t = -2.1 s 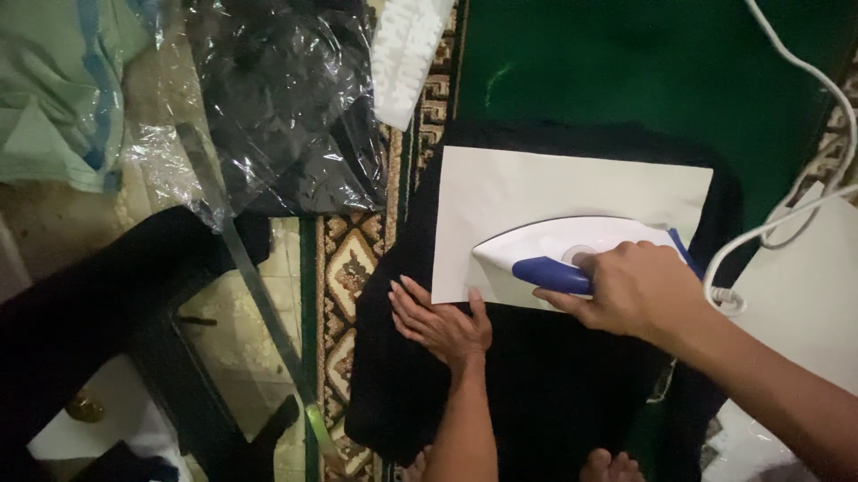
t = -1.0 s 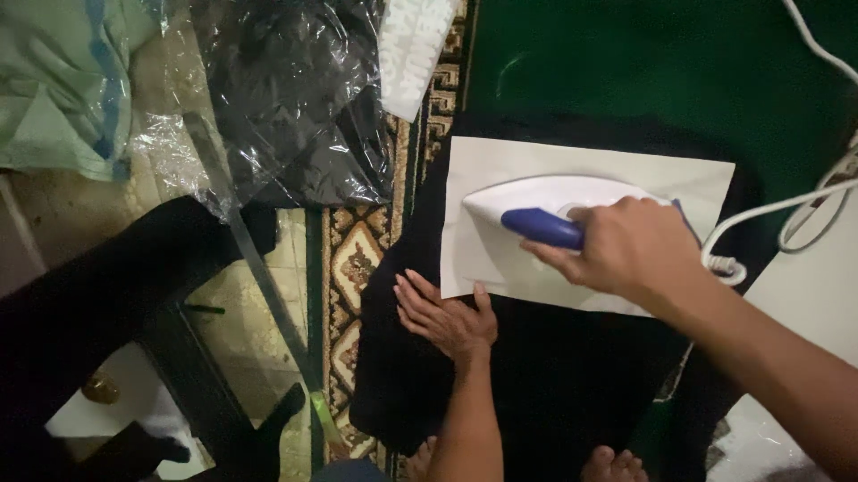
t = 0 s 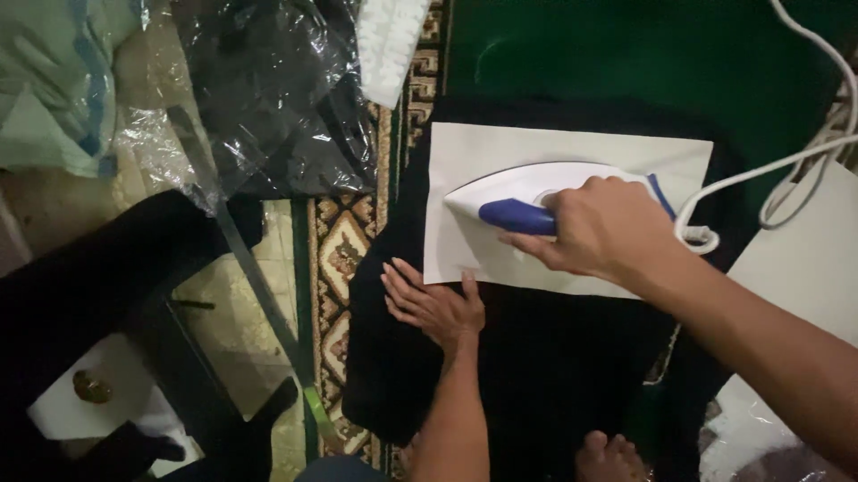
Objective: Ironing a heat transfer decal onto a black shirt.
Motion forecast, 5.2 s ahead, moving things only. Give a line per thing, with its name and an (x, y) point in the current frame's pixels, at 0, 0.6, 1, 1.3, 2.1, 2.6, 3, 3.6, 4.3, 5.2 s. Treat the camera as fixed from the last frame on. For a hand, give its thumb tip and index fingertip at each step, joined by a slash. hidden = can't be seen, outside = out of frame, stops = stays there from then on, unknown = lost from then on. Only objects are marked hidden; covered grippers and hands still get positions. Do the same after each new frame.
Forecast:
white and blue clothes iron: (558, 208) (573, 241) (590, 242) (599, 224) (606, 178) (598, 213) (588, 244) (561, 237) (565, 167) (551, 223)
right hand: (509, 248)/(558, 230) (529, 283)/(575, 267) (545, 282)/(589, 272) (552, 260)/(595, 246) (564, 221)/(633, 215) (552, 255)/(614, 258) (549, 287)/(602, 284) (516, 273)/(568, 268) (516, 203)/(582, 195) (508, 263)/(558, 251)

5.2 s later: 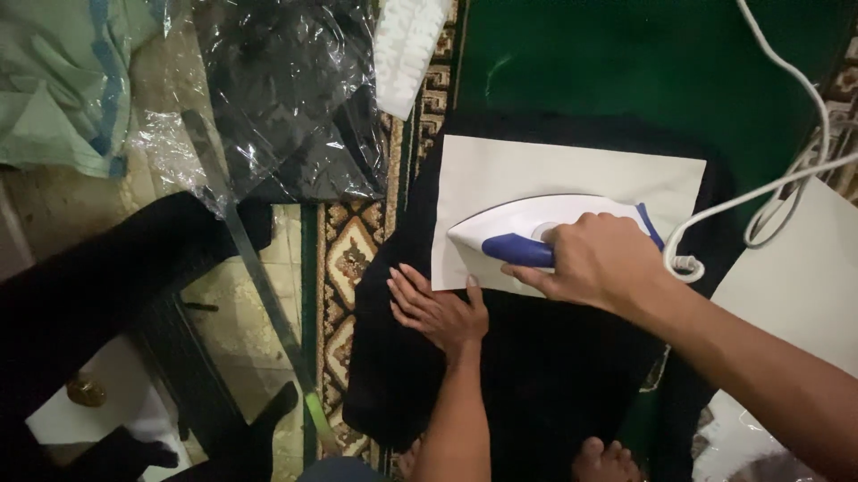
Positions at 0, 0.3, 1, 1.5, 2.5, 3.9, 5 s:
white and blue clothes iron: (554, 238) (560, 241) (597, 226) (611, 192) (596, 257) (604, 217) (553, 242)
right hand: (512, 276)/(559, 266) (518, 280)/(565, 268) (561, 263)/(614, 259) (574, 231)/(651, 231) (560, 298)/(615, 301) (569, 255)/(614, 241) (513, 278)/(556, 268)

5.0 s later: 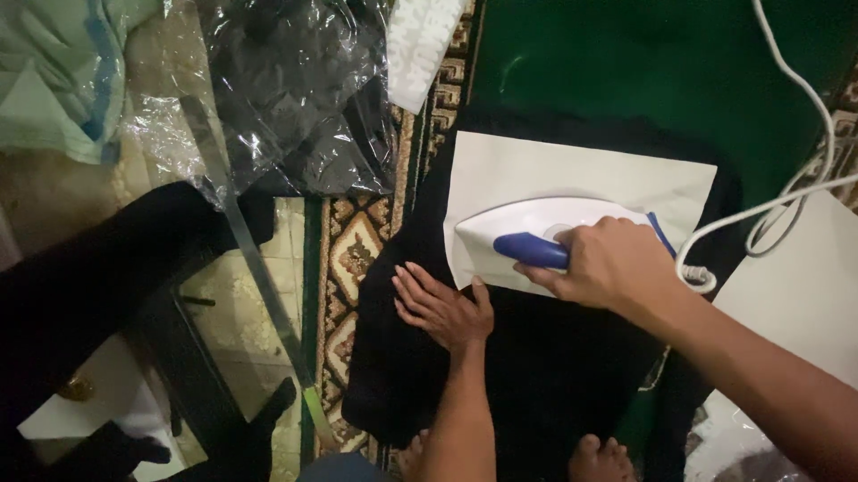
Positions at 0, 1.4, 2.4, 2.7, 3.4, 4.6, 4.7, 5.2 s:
white and blue clothes iron: (563, 241) (565, 231) (607, 192) (604, 192) (660, 27) stops
white paper cover sheet: (574, 221) (574, 221) (574, 221) (574, 221) (574, 221) (641, 217) (707, 228) (765, 264)
right hand: (522, 277)/(565, 267) (522, 268)/(565, 259) (570, 228)/(633, 224) (584, 224)/(618, 191) (698, 26)/(689, 32) (590, 403)/(604, 397) (580, 436)/(595, 431) (583, 436)/(603, 434)

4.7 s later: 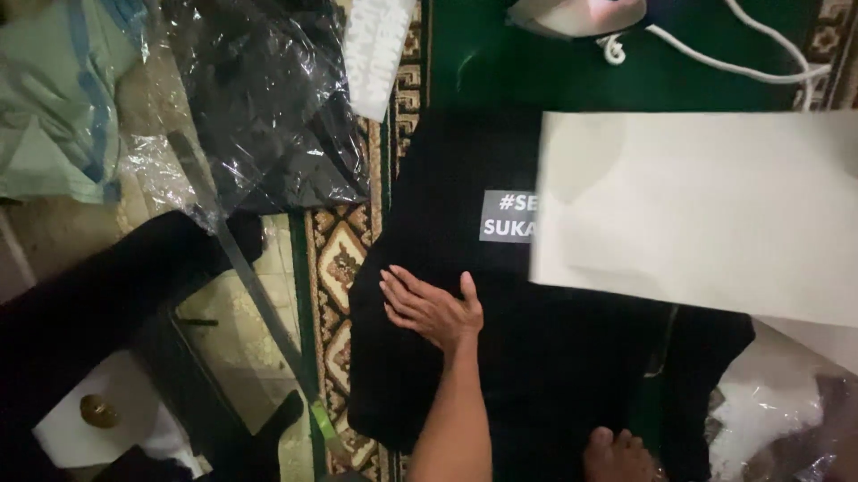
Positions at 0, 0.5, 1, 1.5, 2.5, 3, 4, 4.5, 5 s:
white paper cover sheet: (704, 212) (759, 241) stops
right hand: (596, 435)/(611, 429) (595, 433)/(613, 429) (579, 292)/(579, 237) (625, 223)/(629, 181) (615, 220)/(601, 207) (603, 218)/(593, 205) (602, 231)/(611, 187) (589, 206)/(615, 186) (593, 205)/(616, 188)

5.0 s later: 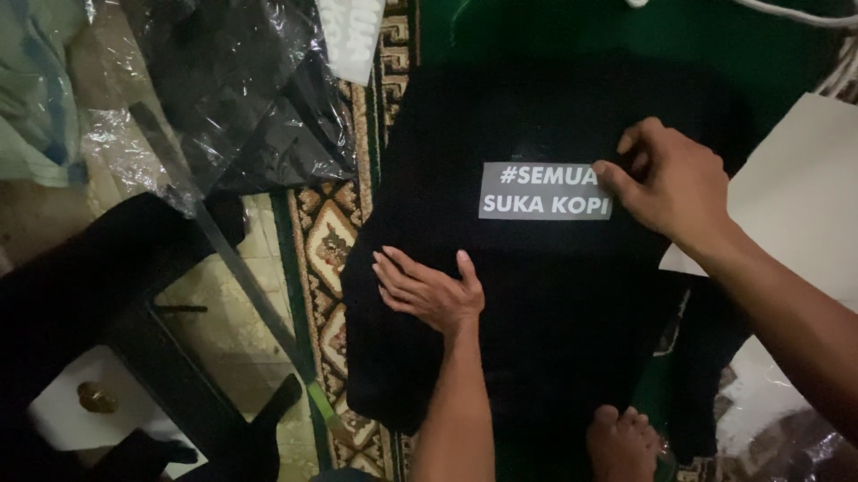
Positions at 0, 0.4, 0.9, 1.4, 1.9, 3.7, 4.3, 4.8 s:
right hand: (602, 171)/(629, 150) (564, 200)/(586, 132) (547, 212)/(561, 142) (522, 253)/(527, 181) (488, 231)/(503, 202) (582, 450)/(577, 437) (580, 443)/(579, 429) (582, 432)/(584, 419)

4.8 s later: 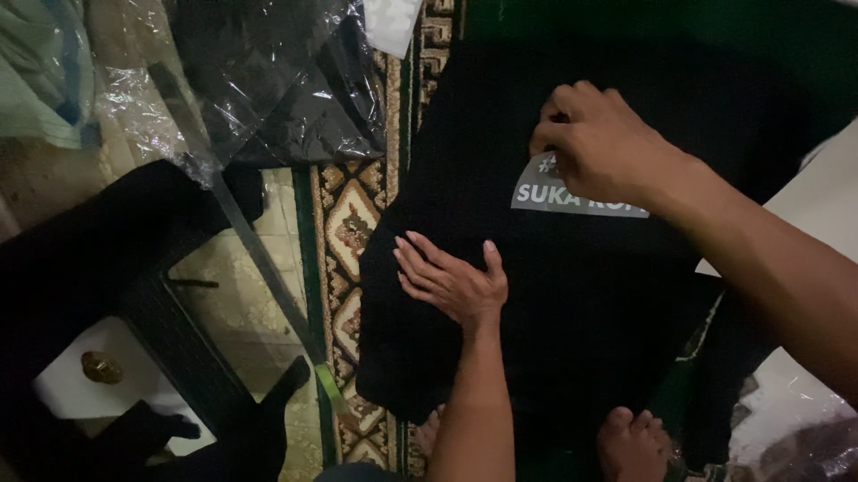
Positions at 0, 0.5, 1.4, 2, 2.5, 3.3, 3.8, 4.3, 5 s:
white and blue clothes iron: hidden hidden hidden hidden hidden hidden outside (644, 154) (632, 138)
white paper cover sheet: (818, 208) (818, 208) (818, 208) (819, 226) (759, 208) (618, 139) stops
left hand: (481, 238)/(409, 232) (480, 235)/(409, 231) (484, 232)/(411, 228) (485, 231)/(412, 227) (484, 232)/(409, 229) (475, 244)/(418, 222) (486, 194)/(464, 117) (493, 210)/(484, 90) (481, 212)/(482, 84)
right hand: (593, 432)/(597, 419) (584, 423)/(591, 413) (627, 423)/(638, 419) (614, 414)/(628, 416) (624, 408)/(636, 408) (641, 406)/(656, 398) (617, 405)/(633, 395) (602, 237)/(633, 204) (581, 191)/(598, 158)

